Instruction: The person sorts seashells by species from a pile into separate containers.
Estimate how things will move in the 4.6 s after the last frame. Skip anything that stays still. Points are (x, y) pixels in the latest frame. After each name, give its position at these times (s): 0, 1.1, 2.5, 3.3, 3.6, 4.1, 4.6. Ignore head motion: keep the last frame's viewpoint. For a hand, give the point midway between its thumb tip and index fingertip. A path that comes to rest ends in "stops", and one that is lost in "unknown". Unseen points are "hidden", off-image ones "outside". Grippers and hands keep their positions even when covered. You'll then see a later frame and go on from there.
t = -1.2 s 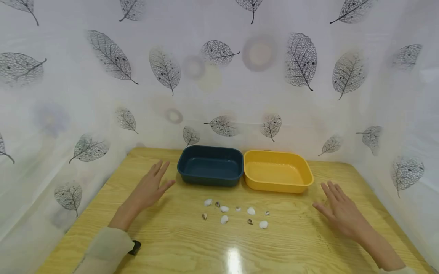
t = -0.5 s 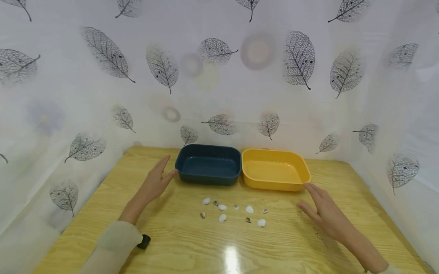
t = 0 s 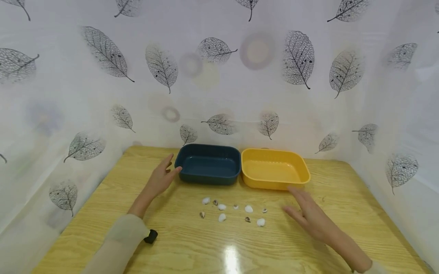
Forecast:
white seashell: (261, 222) (261, 222) (260, 223) (262, 210) (262, 201) (257, 187) (247, 170)
right hand: (286, 197) (262, 218) (257, 225) (259, 212) (260, 202) (255, 188) (245, 170)

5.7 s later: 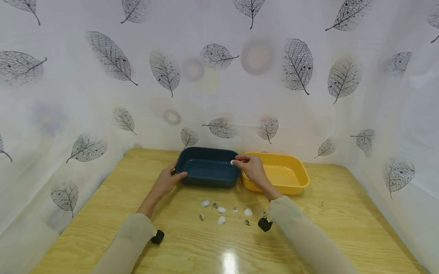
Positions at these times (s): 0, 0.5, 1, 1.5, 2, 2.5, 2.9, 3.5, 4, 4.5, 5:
white seashell: (233, 162) (220, 179) stops
right hand: (233, 160) (236, 162) (242, 172) (252, 188) (253, 200) (250, 207) (249, 210) stops

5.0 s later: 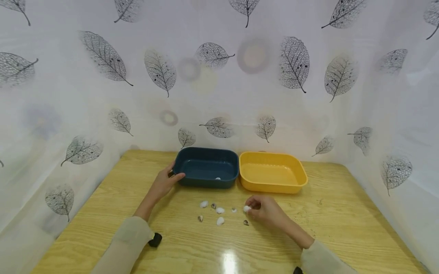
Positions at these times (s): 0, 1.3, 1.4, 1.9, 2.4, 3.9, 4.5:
white seashell: (247, 209) (237, 168) (236, 164) (234, 156) (229, 166) stops
right hand: (246, 211) (236, 169) (236, 166) (234, 157) (234, 155) (240, 179) (236, 190)

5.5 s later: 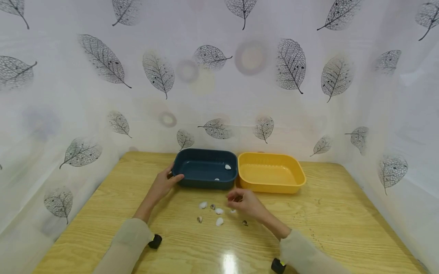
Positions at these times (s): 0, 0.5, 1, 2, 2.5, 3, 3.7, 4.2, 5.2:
white seashell: (219, 211) (219, 211) (219, 211) (219, 210) (222, 206) (224, 201) (223, 179) (227, 163) (226, 156)
right hand: (227, 202) (222, 207) (220, 210) (219, 212) (221, 209) (223, 203) (223, 182) (226, 166) (226, 157)

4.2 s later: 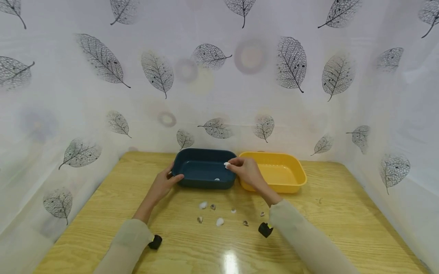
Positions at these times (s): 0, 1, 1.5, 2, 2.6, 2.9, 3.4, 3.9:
white seashell: (226, 164) (226, 156) (213, 175) stops
right hand: (226, 166) (226, 157) (227, 157) (226, 164) (226, 182) (230, 188) (231, 196) (230, 206)

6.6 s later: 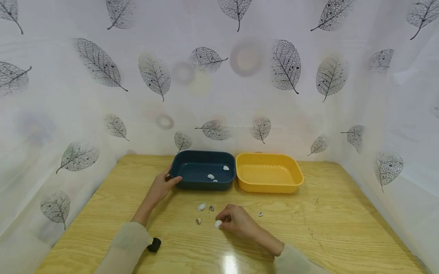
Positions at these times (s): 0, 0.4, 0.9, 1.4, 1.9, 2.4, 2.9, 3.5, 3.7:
white seashell: (218, 224) (218, 224) (218, 223) (218, 223) (223, 205) (226, 175) (225, 164) (224, 161) (226, 173)
right hand: (218, 224) (218, 225) (218, 225) (218, 225) (222, 206) (226, 176) (226, 165) (225, 161) (225, 161)

